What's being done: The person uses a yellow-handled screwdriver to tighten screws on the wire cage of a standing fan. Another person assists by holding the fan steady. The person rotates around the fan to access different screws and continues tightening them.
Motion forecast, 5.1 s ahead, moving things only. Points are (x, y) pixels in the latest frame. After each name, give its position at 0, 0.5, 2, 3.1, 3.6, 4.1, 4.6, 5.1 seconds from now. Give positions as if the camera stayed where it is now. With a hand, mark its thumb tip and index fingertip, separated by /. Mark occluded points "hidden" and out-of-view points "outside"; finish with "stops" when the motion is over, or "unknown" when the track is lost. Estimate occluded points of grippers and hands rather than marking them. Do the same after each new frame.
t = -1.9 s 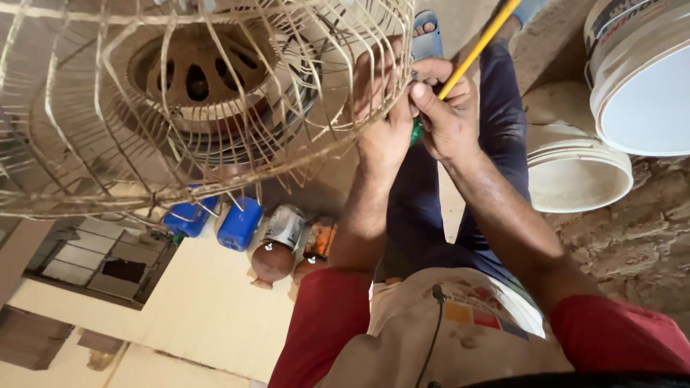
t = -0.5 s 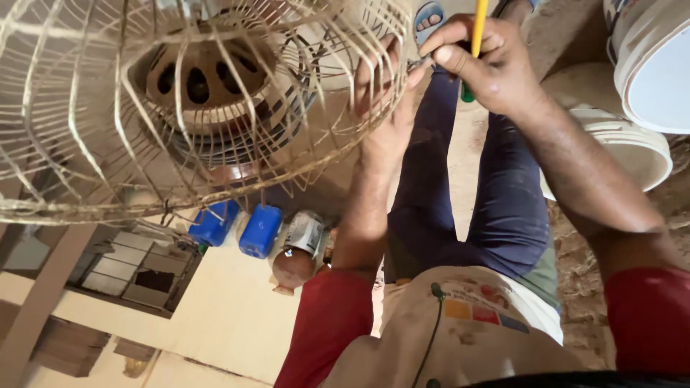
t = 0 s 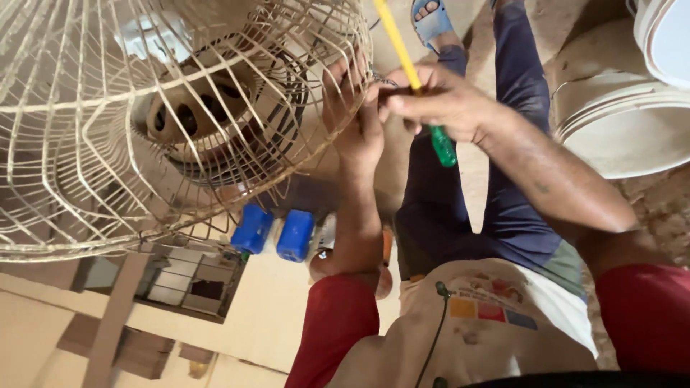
yellow and green screwdriver: (408, 63) (413, 65) (450, 66) (472, 78) (471, 90) (462, 88) (470, 91) (461, 88)
standing fan with wire cage: (183, 102) (179, 92) (185, 104) (202, 110) (201, 111) (201, 110) (203, 112) (199, 115)
small metal cage fastener: (382, 79) (376, 80) (388, 99) (410, 93) (412, 92) (410, 88) (412, 94) hidden
left hand: (366, 88)/(362, 59) (369, 89)/(379, 72) (385, 110)/(381, 100) (403, 105)/(393, 94) (407, 102)/(403, 93) (407, 100)/(403, 89) (404, 103)/(404, 87) (401, 104)/(398, 92)
right hand: (399, 90)/(384, 89) (401, 78)/(381, 95) (398, 104)/(398, 96) (416, 102)/(415, 95) (415, 104)/(416, 97) (421, 95)/(417, 95) (418, 101)/(417, 96) (423, 104)/(418, 99)

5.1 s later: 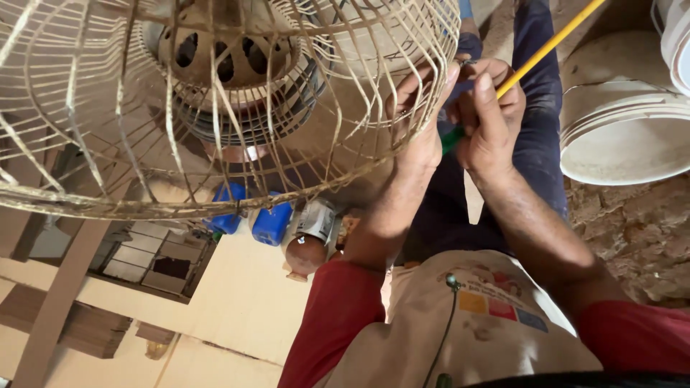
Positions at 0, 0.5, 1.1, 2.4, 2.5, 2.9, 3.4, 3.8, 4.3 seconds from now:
yellow and green screwdriver: (526, 67) (520, 64) (518, 67) (508, 65) (506, 62) (524, 65) (535, 67) (505, 58) (509, 53)
small metal cage fastener: hidden hidden (464, 63) (454, 68) (452, 68) (450, 71) (446, 81) hidden hidden
left hand: (450, 79)/(447, 65) (451, 76)/(451, 63) (449, 78)/(448, 64) (440, 77)/(438, 67) (439, 77)/(439, 68) (438, 74)/(445, 66) (445, 90)/(451, 78) (439, 93)/(441, 72) (431, 88)/(430, 66)
right hand: (481, 80)/(474, 75) (486, 65)/(477, 68) (477, 69)/(472, 69) (465, 73)/(466, 70) (464, 75)/(463, 72) (460, 75)/(465, 69) (453, 95)/(461, 84) (446, 93)/(455, 88) (449, 86)/(460, 84)

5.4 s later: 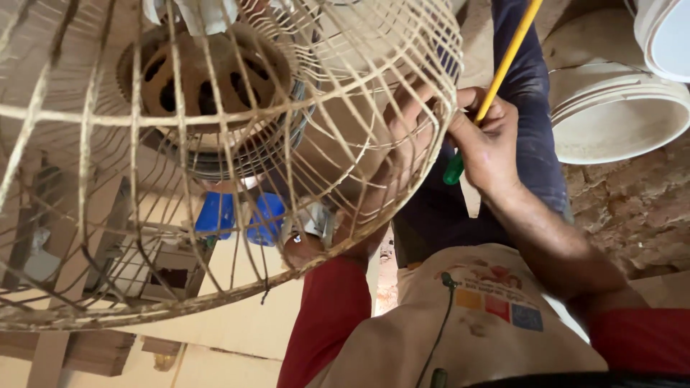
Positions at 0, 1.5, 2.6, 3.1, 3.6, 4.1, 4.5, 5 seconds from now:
yellow and green screwdriver: (502, 70) (458, 79) (461, 40) (441, 27) (462, 5) outside outside (516, 4)
standing fan with wire cage: (207, 102) (201, 87) (183, 57) (187, 63) (219, 67) (268, 45) outside outside
left hand: (422, 106)/(422, 92) (438, 112)/(434, 98) (425, 106)/(424, 105) (418, 106)/(429, 98) (422, 88)/(440, 78) (448, 94)/(439, 63) (448, 72)/(469, 48) (462, 71)/(465, 65)
right hand: (449, 106)/(447, 107) (436, 116)/(439, 107) (433, 102)/(426, 101) (437, 98)/(432, 101) (453, 96)/(454, 87) (466, 87)/(471, 70) (479, 58)/(477, 33) (480, 67)/(477, 52)

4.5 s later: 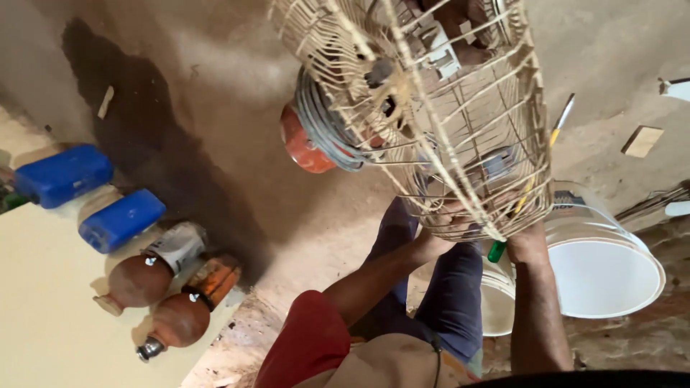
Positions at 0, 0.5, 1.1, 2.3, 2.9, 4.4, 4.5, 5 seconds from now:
yellow and green screwdriver: (533, 178) (532, 195) (538, 188) (519, 192) (524, 204) (511, 188) (512, 185) (516, 193)
standing fan with wire cage: (420, 92) (479, 77) (495, 53) (485, 67) (516, 129) (399, 130) (395, 128) (394, 120)
left hand: (458, 205)/(476, 200) (485, 209)/(486, 207) (486, 211)/(487, 209) (463, 209)/(466, 201) (489, 207)/(496, 212) (443, 217)/(447, 202) (442, 219)/(445, 203) (449, 205)/(451, 203)
right hand: (495, 208)/(498, 195) (494, 214)/(492, 205) (488, 207)/(495, 203) (489, 214)/(491, 211) (495, 222)/(496, 224) (462, 206)/(463, 195) (459, 209)/(459, 196) (473, 217)/(472, 213)

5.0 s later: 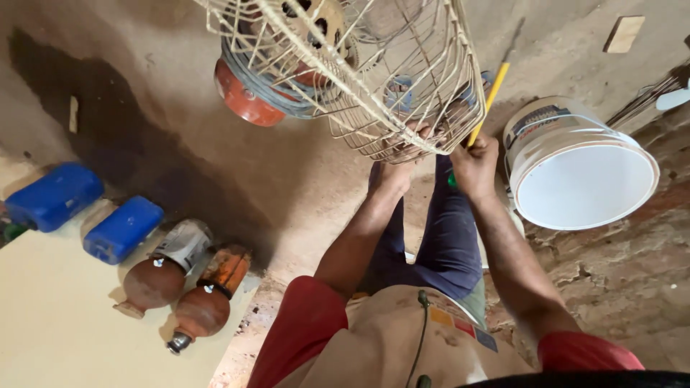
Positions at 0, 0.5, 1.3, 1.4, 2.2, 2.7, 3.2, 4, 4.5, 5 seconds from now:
yellow and green screwdriver: (488, 102) (483, 111) (475, 114) (476, 116) (477, 103) (477, 100) (495, 111) (484, 102) (511, 124) (482, 141)
standing fan with wire cage: (350, 54) (364, 64) (358, 66) (361, 66) (347, 69) (330, 35) (334, 35) (331, 28) (364, 33) (350, 50)
left hand: (426, 135)/(428, 133) (428, 144)/(430, 134) (432, 148)/(427, 139) (436, 150)/(430, 137) (422, 134)/(430, 130) (434, 113)/(437, 107) (439, 148)/(438, 137) (446, 139)/(447, 135) (438, 139)/(438, 127) (436, 150)/(430, 137)
right hand: (450, 139)/(447, 135) (434, 153)/(431, 152) (437, 151)/(436, 154) (439, 151)/(437, 155) (449, 148)/(453, 155) (446, 145)/(456, 149) (451, 142)/(457, 127) (459, 131)/(451, 135) (452, 142)/(453, 133) (444, 156)/(447, 142)

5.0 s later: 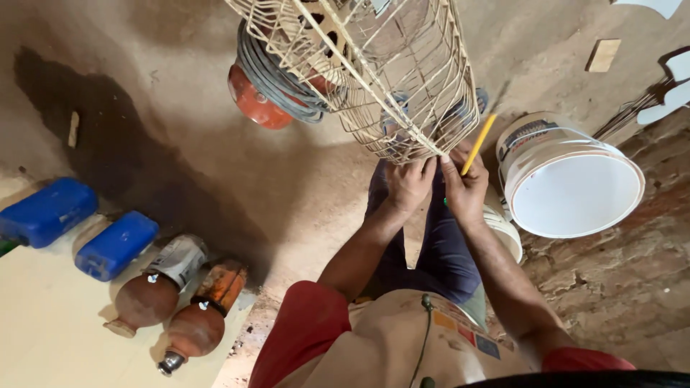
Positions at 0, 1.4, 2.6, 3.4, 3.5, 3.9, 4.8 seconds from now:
yellow and green screwdriver: (479, 144) (467, 122) (472, 144) (472, 114) (476, 118) (496, 121) (471, 122)
standing fan with wire cage: (356, 59) outside outside (348, 13) (343, 13) (344, 1) (345, 17)
left hand: (435, 154)/(430, 141) (432, 138)/(434, 135) (430, 138)/(430, 128) (431, 142)/(434, 140) (432, 139)/(432, 146) stops
right hand: (444, 159)/(446, 146) (443, 142)/(442, 146) (433, 157)/(433, 163) (451, 131)/(449, 140) (449, 132)/(450, 139) (445, 143)/(445, 139) (438, 146)/(438, 145)

